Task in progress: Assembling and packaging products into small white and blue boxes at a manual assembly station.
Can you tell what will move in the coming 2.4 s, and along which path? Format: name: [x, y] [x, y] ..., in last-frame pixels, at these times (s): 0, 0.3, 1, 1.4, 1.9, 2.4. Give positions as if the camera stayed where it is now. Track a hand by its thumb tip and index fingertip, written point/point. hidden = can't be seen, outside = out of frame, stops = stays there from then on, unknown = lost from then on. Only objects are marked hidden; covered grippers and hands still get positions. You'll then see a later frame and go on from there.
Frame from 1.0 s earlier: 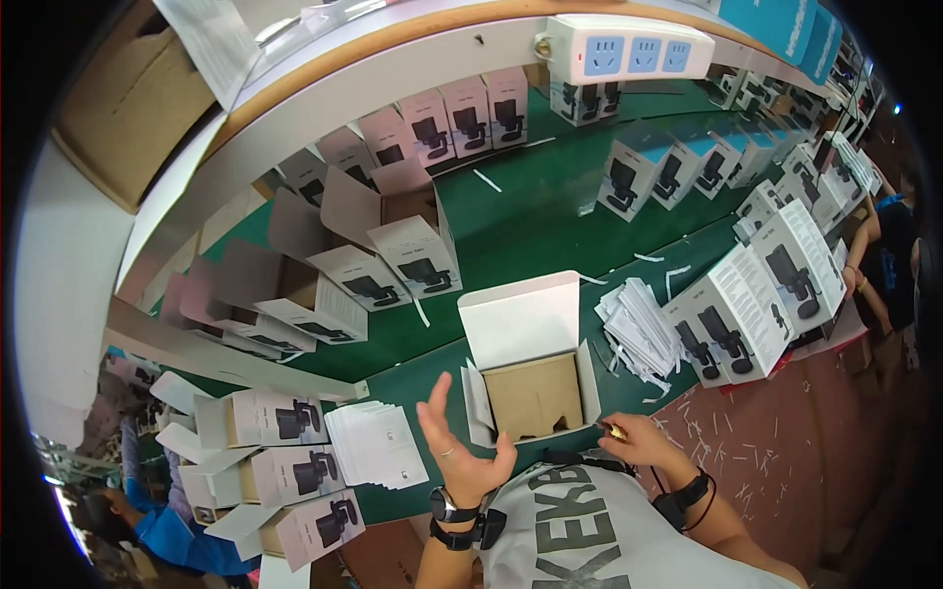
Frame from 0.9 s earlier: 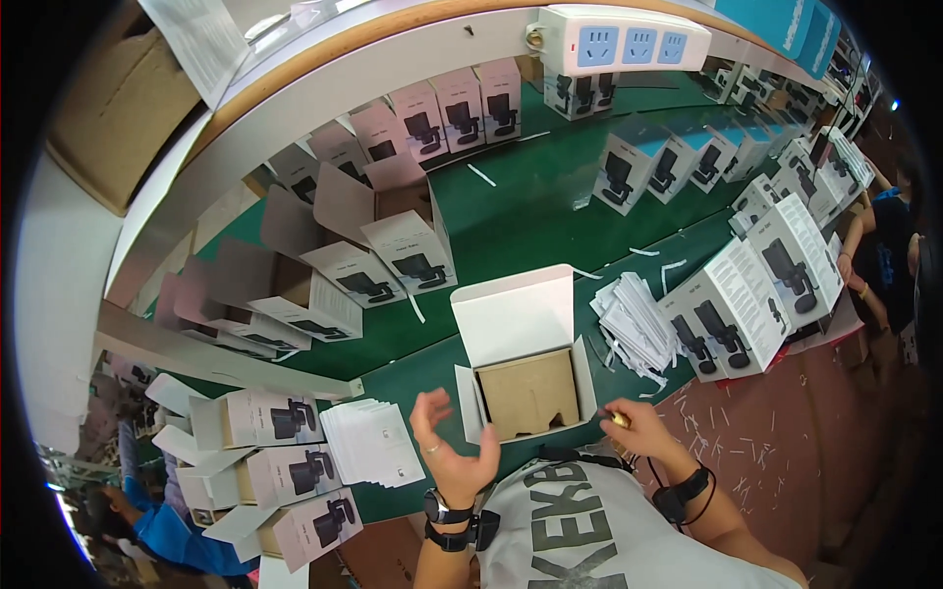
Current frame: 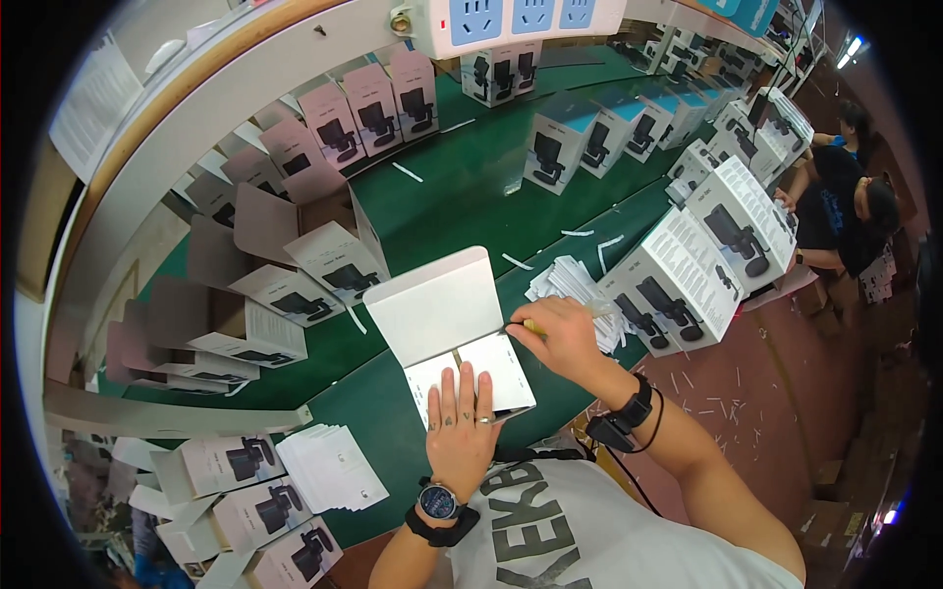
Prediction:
small yellow-handled knife: [528, 325] [529, 330] [539, 325] [605, 395] [435, 370] [425, 387]
left hand: [498, 422]/[486, 374] [498, 424]/[485, 375] [508, 417]/[495, 369] [495, 424]/[480, 381] [492, 432]/[483, 398] [487, 436]/[484, 401]
right hand: [512, 331]/[521, 324] [514, 334]/[522, 328] [516, 349]/[532, 339] [587, 407]/[591, 395] [438, 376]/[435, 366] [435, 400]/[432, 378]

